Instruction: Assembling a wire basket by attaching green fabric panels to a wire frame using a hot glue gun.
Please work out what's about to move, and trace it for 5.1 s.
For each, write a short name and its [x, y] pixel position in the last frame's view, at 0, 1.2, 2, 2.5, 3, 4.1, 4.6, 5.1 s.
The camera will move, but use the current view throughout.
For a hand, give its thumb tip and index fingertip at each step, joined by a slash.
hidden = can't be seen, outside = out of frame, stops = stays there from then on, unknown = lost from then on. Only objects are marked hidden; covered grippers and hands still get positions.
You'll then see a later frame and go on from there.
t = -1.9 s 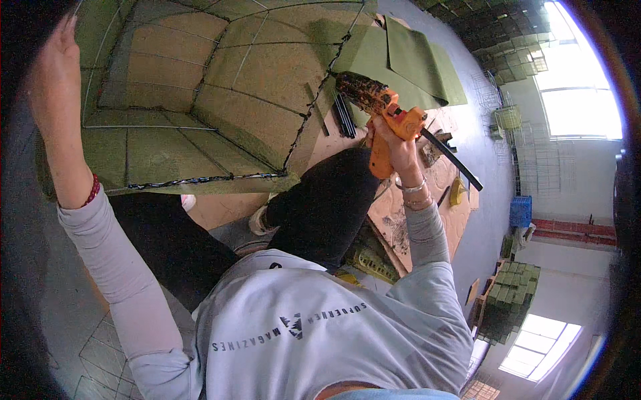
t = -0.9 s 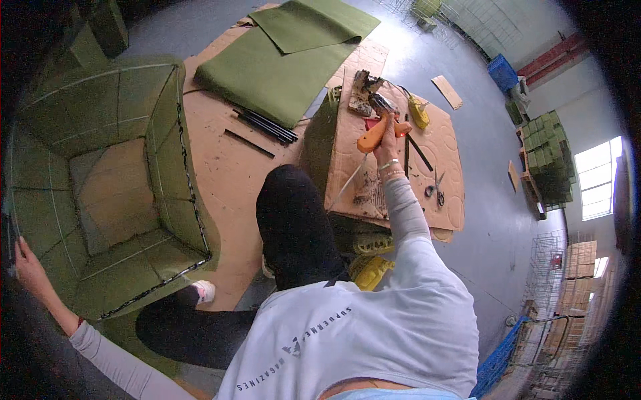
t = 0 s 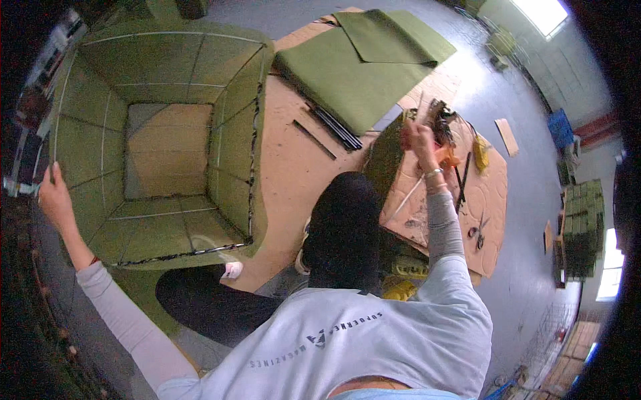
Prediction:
wire basket covered in green fabric: [160, 150] [205, 170] [166, 153] [179, 172] [181, 156] [169, 179] stops
left hand: [55, 165]/[49, 166] [99, 141]/[95, 141] [73, 161]/[72, 153] [89, 177]/[89, 176] [91, 179]/[88, 183] [273, 255]/[267, 241] [298, 267]/[244, 204] [334, 343]/[280, 254]
right hand: [407, 118]/[404, 134] [289, 59]/[286, 43] [504, 202]/[496, 194] [414, 294]/[410, 291] [422, 281]/[417, 288] [290, 219]/[280, 211] [305, 277]/[261, 236] [276, 355]/[193, 260]

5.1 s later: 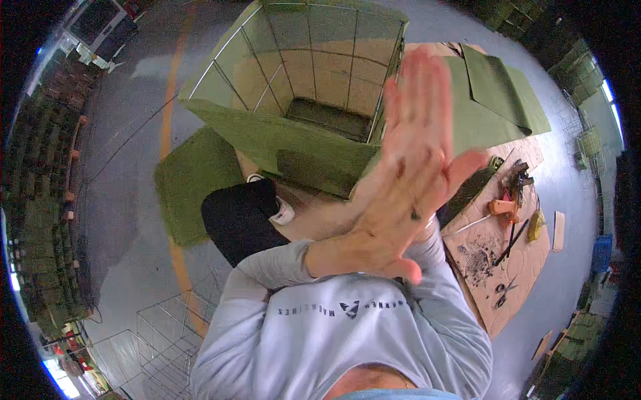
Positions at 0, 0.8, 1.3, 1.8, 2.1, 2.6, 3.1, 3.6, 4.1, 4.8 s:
wire basket covered in green fabric: [306, 100] [309, 86] [312, 84] [295, 84] [295, 84] [312, 83] [304, 64] [304, 72] [306, 86] [304, 92]
left hand: [429, 273]/[445, 167] [362, 174]/[372, 165] [362, 172]/[368, 164] [386, 230]/[386, 159] [363, 202]/[373, 179] [367, 173]/[374, 164] [366, 160]/[369, 149] [362, 165]/[360, 155] [360, 150]/[362, 142] [343, 153]/[352, 137]
right hand: [383, 261]/[356, 144] [387, 173]/[381, 154] [388, 159]/[385, 145] [417, 189]/[376, 127] [390, 181]/[390, 165] [384, 160]/[382, 143] [388, 155]/[381, 138] [383, 146]/[375, 141] [378, 150]/[376, 140] [372, 160]/[363, 137]

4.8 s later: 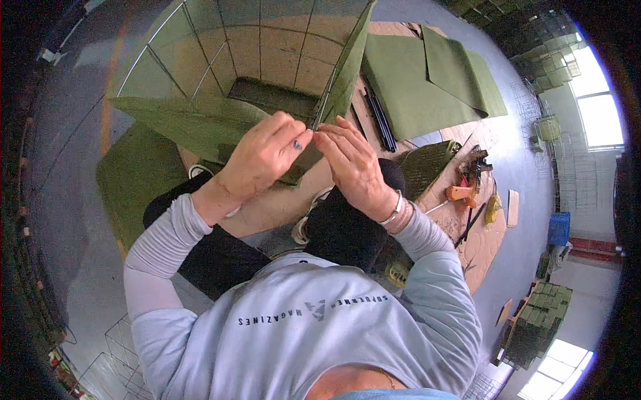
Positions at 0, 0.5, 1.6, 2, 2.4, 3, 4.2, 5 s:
wire basket covered in green fabric: [250, 80] [244, 90] [238, 91] [238, 96] [250, 83] [245, 84] stops
left hand: [296, 150]/[306, 132] [302, 127]/[304, 116] [245, 108]/[249, 94] [245, 126]/[252, 113] [304, 115]/[298, 115] [232, 119]/[238, 101] [208, 119]/[211, 104] [219, 112]/[223, 95]
right hand: [328, 158]/[319, 132] [324, 142]/[323, 138] [286, 125]/[283, 110] [272, 127]/[269, 118] [316, 116]/[322, 115] [274, 125]/[266, 100] [240, 119]/[231, 103] [282, 100]/[280, 90]

